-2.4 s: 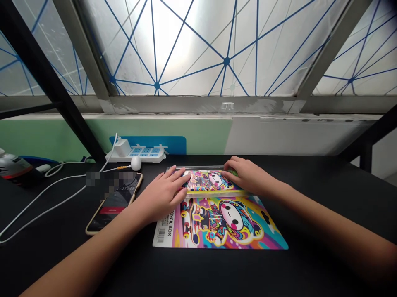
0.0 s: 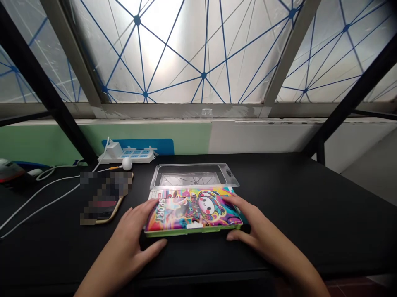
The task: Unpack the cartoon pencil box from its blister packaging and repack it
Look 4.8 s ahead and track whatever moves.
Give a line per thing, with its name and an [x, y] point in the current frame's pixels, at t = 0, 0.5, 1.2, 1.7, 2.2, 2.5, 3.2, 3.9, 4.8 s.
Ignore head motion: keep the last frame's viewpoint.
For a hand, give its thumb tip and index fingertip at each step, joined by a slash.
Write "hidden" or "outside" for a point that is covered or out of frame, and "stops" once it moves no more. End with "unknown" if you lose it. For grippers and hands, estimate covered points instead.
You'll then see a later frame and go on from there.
cartoon pencil box with green interior: [194, 211] [195, 214] [195, 211] [201, 212] [196, 208] [194, 209] [192, 209] [196, 215] [197, 197]
left hand: [160, 231]/[159, 198] [159, 230]/[152, 193] [158, 224]/[149, 191] [155, 217]/[159, 218] [157, 219]/[150, 191] [165, 228]/[157, 190] [159, 218]/[161, 192] [158, 218]/[157, 193] [162, 218]/[158, 191]
right hand: [228, 233]/[224, 199] [226, 231]/[221, 201] [234, 224]/[231, 198] [234, 204]/[233, 201] [223, 194]/[230, 202] [192, 202]/[195, 196] [192, 196]/[191, 191] [237, 233]/[232, 192] [233, 204]/[231, 180]

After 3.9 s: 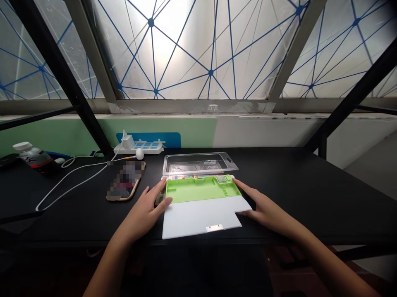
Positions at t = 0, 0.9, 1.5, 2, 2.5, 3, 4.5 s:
cartoon pencil box with green interior: [202, 196] [202, 181] [194, 160] [198, 162] [191, 160] [187, 164] [194, 173]
clear plastic blister tray: [198, 163] [198, 163] [198, 163] [199, 161] [193, 158] [187, 159] [196, 168]
printed cartoon backing card: [192, 177] [192, 177] [192, 177] [198, 189] [200, 193] [222, 185] [250, 177]
left hand: [170, 196]/[168, 178] [174, 196]/[170, 175] [178, 167]/[176, 158] [189, 166]/[185, 155] [187, 164]/[183, 154] [186, 163]/[180, 165] [191, 172]/[194, 165]
right hand: [237, 211]/[234, 179] [234, 187]/[233, 169] [220, 164]/[217, 157] [203, 183]/[201, 172] [202, 183]/[207, 179] [222, 164]/[230, 167] [232, 164]/[241, 170]

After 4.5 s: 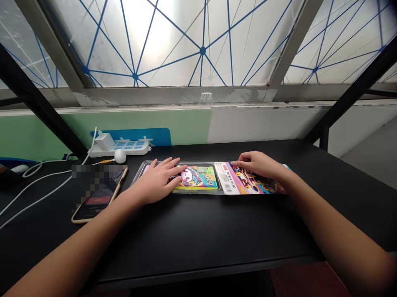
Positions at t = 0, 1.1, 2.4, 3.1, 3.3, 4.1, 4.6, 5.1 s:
cartoon pencil box with green interior: [186, 177] [194, 180] hidden hidden hidden [186, 175] [192, 175] [195, 171]
clear plastic blister tray: [186, 178] [181, 181] hidden hidden hidden [179, 174] [191, 172] [194, 166]
printed cartoon backing card: [253, 179] [247, 182] [209, 181] [205, 174] [201, 170] [193, 189] [196, 190] [198, 157]
left hand: [182, 178]/[186, 167] [149, 152]/[165, 149] [166, 162]/[160, 153] [158, 150]/[157, 146] [150, 145]/[153, 145] [181, 189]/[182, 166] [184, 187]/[188, 163] [180, 173]/[177, 147]
right hand: [230, 164]/[240, 169] [227, 172]/[227, 164] [223, 164]/[224, 170] [224, 161]/[231, 160] [224, 161]/[230, 161] [206, 188]/[208, 187] [216, 181]/[211, 156] [217, 176]/[216, 156]

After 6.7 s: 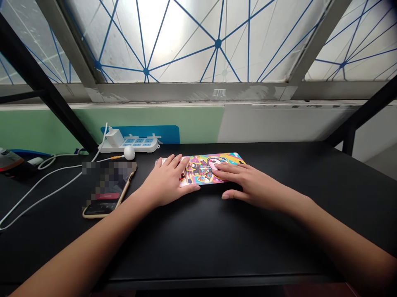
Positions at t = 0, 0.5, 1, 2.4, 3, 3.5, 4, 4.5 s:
cartoon pencil box with green interior: hidden hidden [194, 173] [184, 162] [195, 166] [198, 166] stops
clear plastic blister tray: hidden hidden [193, 172] [185, 163] [198, 166] stops
printed cartoon backing card: [202, 169] [223, 168] [244, 170] [259, 180] [200, 203] [205, 201] [204, 199] [150, 209]
left hand: [199, 186]/[189, 159] [200, 187]/[190, 158] [203, 189]/[194, 161] [178, 165]/[177, 156] [189, 173]/[188, 159] [188, 179]/[187, 160] [186, 171]/[188, 160] [188, 171]/[186, 159]
right hand: [222, 196]/[211, 172] [222, 189]/[217, 166] [236, 184]/[227, 173] [235, 186]/[214, 173] [169, 230]/[159, 204] [167, 226]/[160, 199] [172, 216]/[169, 210] [212, 168]/[214, 160]

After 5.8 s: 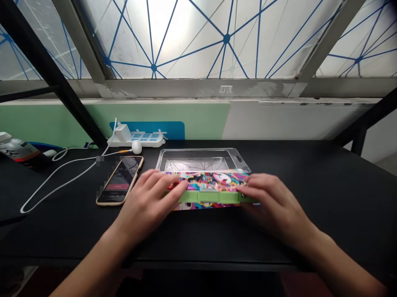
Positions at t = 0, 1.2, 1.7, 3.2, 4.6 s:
cartoon pencil box with green interior: [205, 187] [210, 198] [209, 198] [200, 194] [207, 193]
left hand: [177, 193]/[189, 183] [172, 212]/[161, 174] [171, 214]/[159, 176] [169, 211]/[160, 174] [158, 204]/[161, 181]
right hand: [244, 197]/[234, 190] [248, 168]/[246, 176] [255, 176]/[246, 185] [201, 186]/[206, 186] [251, 200]/[248, 186]

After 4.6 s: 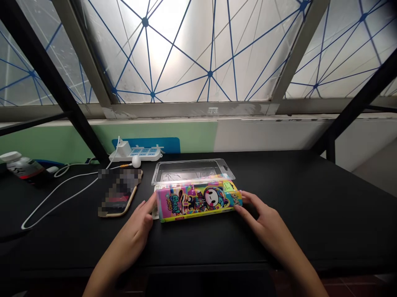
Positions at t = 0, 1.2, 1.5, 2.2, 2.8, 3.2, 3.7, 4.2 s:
cartoon pencil box with green interior: [198, 200] [193, 170] [191, 174] [193, 172] stops
printed cartoon backing card: [192, 182] [192, 182] [192, 182] [200, 199] [198, 196] [197, 196] [201, 202] [197, 196]
left hand: [156, 212]/[159, 192] [171, 181]/[169, 169] [170, 182]/[168, 171] [205, 183]/[197, 168] [202, 180]/[195, 167] [203, 182]/[195, 167] [202, 184]/[195, 167] [197, 178]/[195, 170]
right hand: [236, 204]/[235, 193] [220, 177]/[220, 163] [214, 186]/[213, 171] [226, 179]/[225, 173] [223, 179]/[224, 172] [223, 180]/[224, 173] [229, 187]/[231, 175] [225, 195]/[224, 183]

